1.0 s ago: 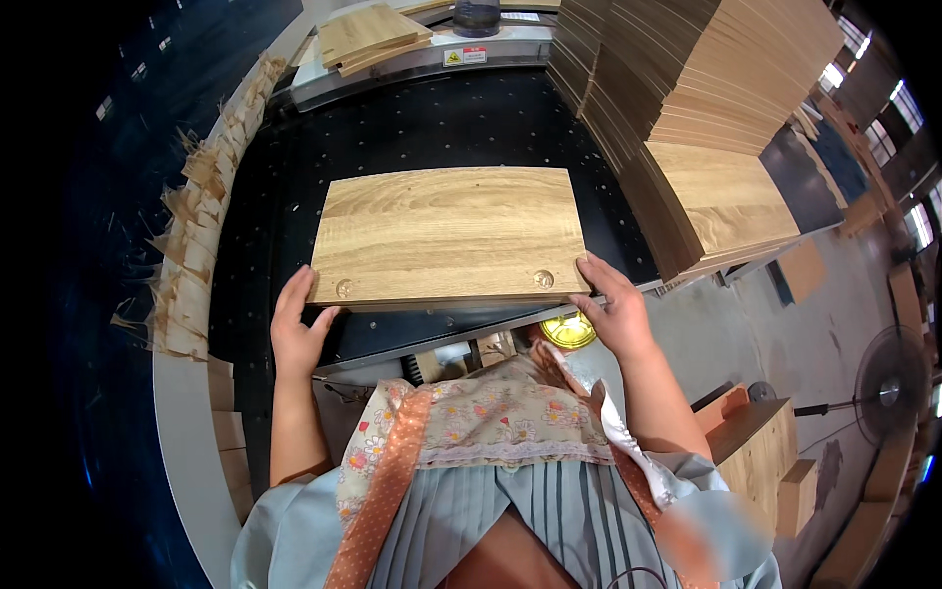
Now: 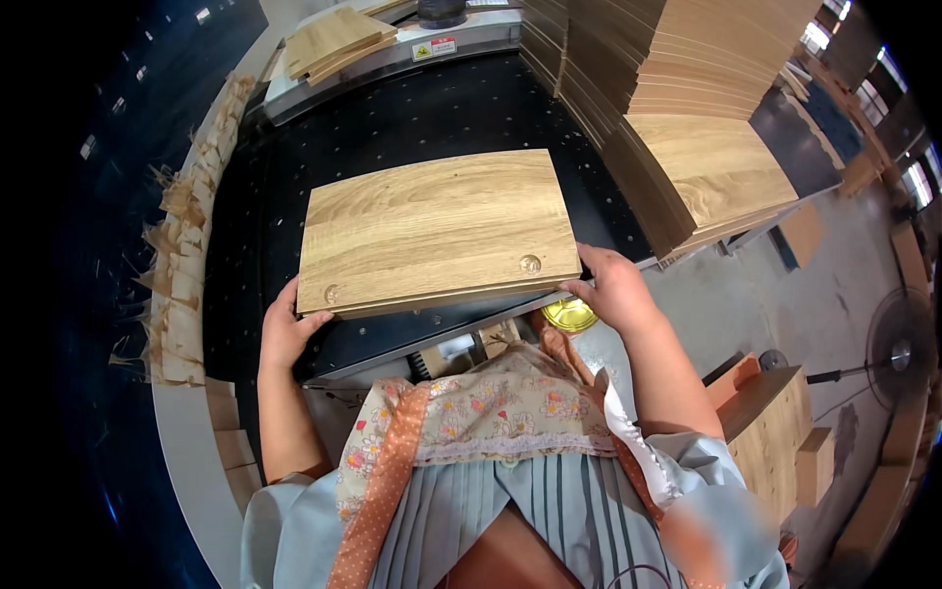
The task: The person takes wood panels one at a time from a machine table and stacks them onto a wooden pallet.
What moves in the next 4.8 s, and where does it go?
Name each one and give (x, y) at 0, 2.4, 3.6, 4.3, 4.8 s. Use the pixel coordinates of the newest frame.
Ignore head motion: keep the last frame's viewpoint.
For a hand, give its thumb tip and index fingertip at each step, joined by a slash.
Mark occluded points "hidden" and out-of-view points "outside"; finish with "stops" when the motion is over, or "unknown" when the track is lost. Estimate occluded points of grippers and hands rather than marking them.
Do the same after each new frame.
light oak wood panel: (714, 166) (738, 166) (302, 88) (343, 94) (354, 52)
left hand: (329, 316)/(311, 274) (325, 236)/(314, 196) (485, 241)/(440, 107) (395, 163)/(400, 146) (351, 101)/(357, 83)
right hand: (564, 288)/(570, 249) (713, 288)/(720, 250) (558, 201)/(530, 144) (614, 218)/(617, 190) (598, 215)/(602, 199)

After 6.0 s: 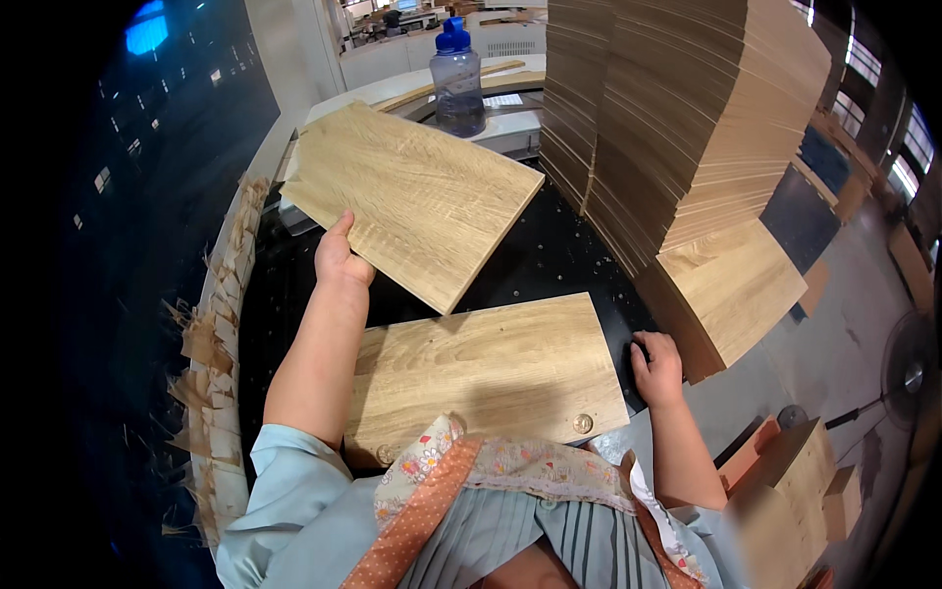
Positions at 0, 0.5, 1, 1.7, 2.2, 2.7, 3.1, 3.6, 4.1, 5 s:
light oak wood panel: (409, 199) (377, 169) (405, 240) (377, 248) (368, 252) (342, 247) (339, 246) (341, 246) (340, 247) hidden
left hand: (348, 209)/(357, 203) (330, 135)/(336, 132) (379, 202)/(387, 197) (376, 284)/(370, 260) (385, 289)/(366, 288) (357, 269)/(342, 275) (373, 261)/(354, 259) (372, 260)/(355, 257) (366, 266)/(351, 257) (342, 426)/(340, 399)
right hand: (636, 347)/(639, 337) (639, 349)/(640, 340) (640, 350)/(640, 342) (651, 350)/(651, 345) (653, 355)/(654, 347) (658, 353)/(657, 347) (664, 352)/(662, 348) (667, 353)/(665, 350) (658, 353)/(657, 350) (602, 393)/(600, 357)

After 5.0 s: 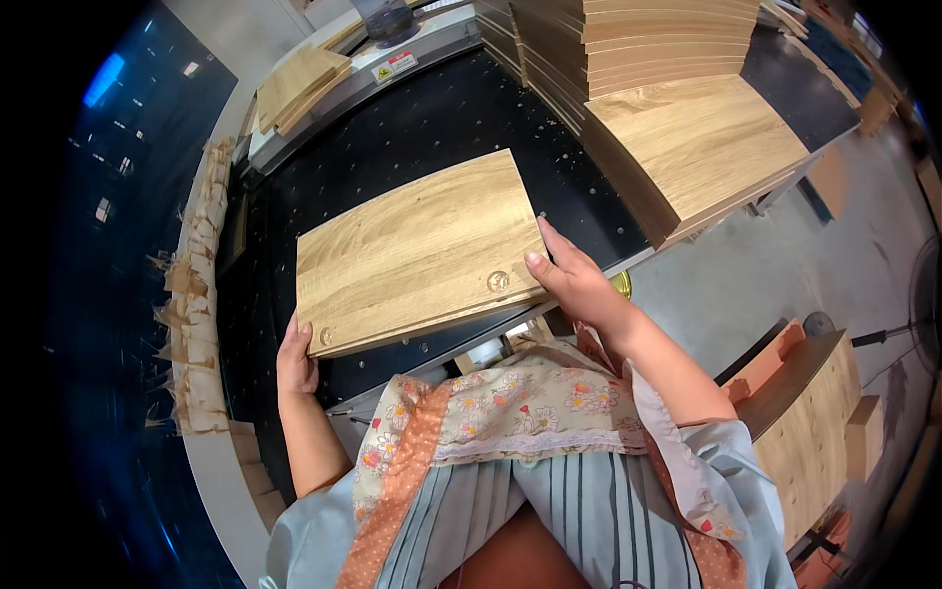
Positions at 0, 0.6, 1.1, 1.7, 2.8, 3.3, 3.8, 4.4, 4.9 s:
left hand: (307, 324)/(310, 302) (302, 320)/(309, 298) (304, 329)/(303, 308) (309, 336)/(308, 309) (333, 348)/(314, 320) stops
right hand: (527, 254)/(540, 221) (521, 283)/(539, 227) (527, 276)/(542, 228) (524, 283)/(535, 222) (558, 292)/(571, 281) (557, 293)/(572, 285) (553, 293)/(572, 284) (562, 288)/(561, 275) (568, 284)/(567, 281)

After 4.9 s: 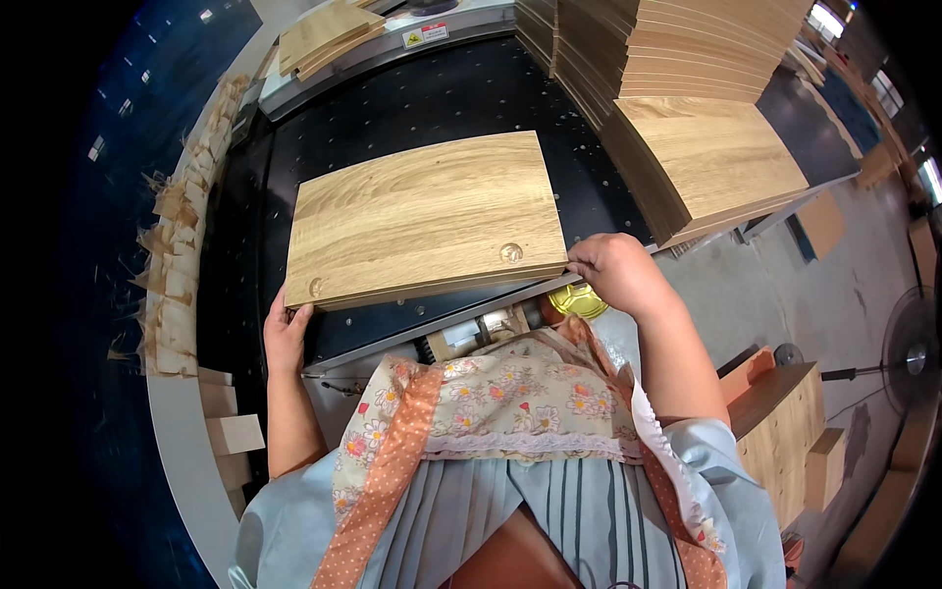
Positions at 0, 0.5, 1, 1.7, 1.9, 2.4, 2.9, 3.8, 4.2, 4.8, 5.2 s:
stack of drilled wood panels: (422, 216) (426, 216) (436, 219) (453, 206) (453, 206) (454, 205) (452, 209) (445, 209) (447, 207) (423, 219) (423, 219)
left hand: (309, 306)/(297, 276) (316, 306)/(282, 269) (496, 279)/(498, 260) (476, 281)/(472, 274) (474, 283)/(470, 275) (472, 285)/(469, 277) (477, 288)/(474, 281) (487, 277)/(485, 269) (489, 274)/(489, 264) (277, 267)/(262, 257) (290, 279)/(300, 273)
right hand: (573, 267)/(572, 264) (575, 267)/(564, 241) (571, 280)/(570, 265) (542, 276)/(539, 276) (546, 277)/(538, 280) (545, 281)/(539, 280) (548, 284)/(546, 286) (573, 275)/(573, 265) (584, 278)/(585, 267) (542, 257)/(557, 222) (547, 252)/(557, 224)

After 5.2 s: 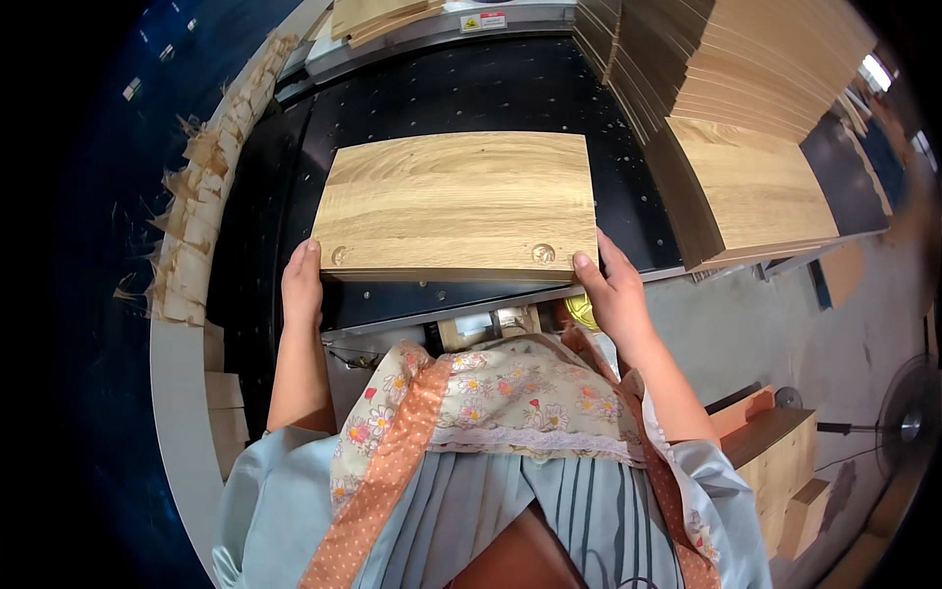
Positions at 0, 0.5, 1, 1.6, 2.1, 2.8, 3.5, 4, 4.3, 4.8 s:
stack of drilled wood panels: (456, 203) (462, 207) (463, 207) (461, 205) (462, 206) (463, 205) (470, 224) stops
light oak wood panel: hidden hidden hidden hidden hidden (480, 60) (480, 60) (480, 72) (452, 77) (415, 150)
left hand: (312, 243)/(323, 238) (327, 258)/(330, 239) (329, 279)/(325, 258) (329, 280)/(325, 261) (324, 280)/(324, 263) (332, 284)/(327, 262) (364, 304)/(322, 271) (372, 305)/(341, 278) (372, 302)/(342, 270) (367, 295)/(340, 265)
right hand: (576, 256)/(590, 230) (579, 279)/(592, 234) (589, 284)/(602, 261) (588, 282)/(601, 262) (587, 281)/(604, 263) (583, 288)/(601, 270) (561, 94)/(561, 82) (556, 101)/(551, 96) (549, 107)/(546, 95) (563, 185)/(555, 169)

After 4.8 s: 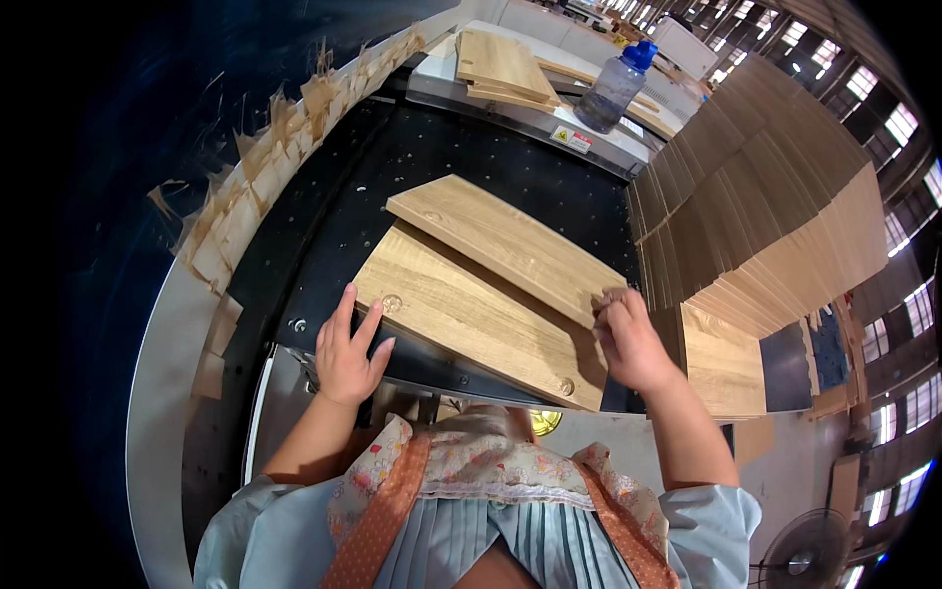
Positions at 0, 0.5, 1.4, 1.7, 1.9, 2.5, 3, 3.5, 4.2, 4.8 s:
light oak wood panel: (508, 247) (490, 291) (530, 310) stops
light oak wood panel: (724, 362) (724, 362) (720, 379) (712, 373) (709, 392) (758, 322) (706, 220) (522, 157) (546, 162) (569, 146)
left hand: (386, 342)/(376, 303) (389, 343)/(378, 301) (366, 333)/(358, 293) (360, 329)/(352, 289) (354, 323)/(344, 284) (547, 346)/(568, 275) (597, 382)/(622, 275) (545, 264)/(550, 243) (505, 241)/(513, 192) (513, 178)/(528, 153)
right hand: (601, 332)/(606, 321) (566, 402)/(567, 392) (714, 433)/(729, 427) (712, 412)/(708, 403) (706, 434)/(709, 420) (698, 435)/(713, 407) (665, 385)/(682, 358) (607, 349)/(607, 322) (624, 378)/(633, 362) (618, 378)/(623, 366)

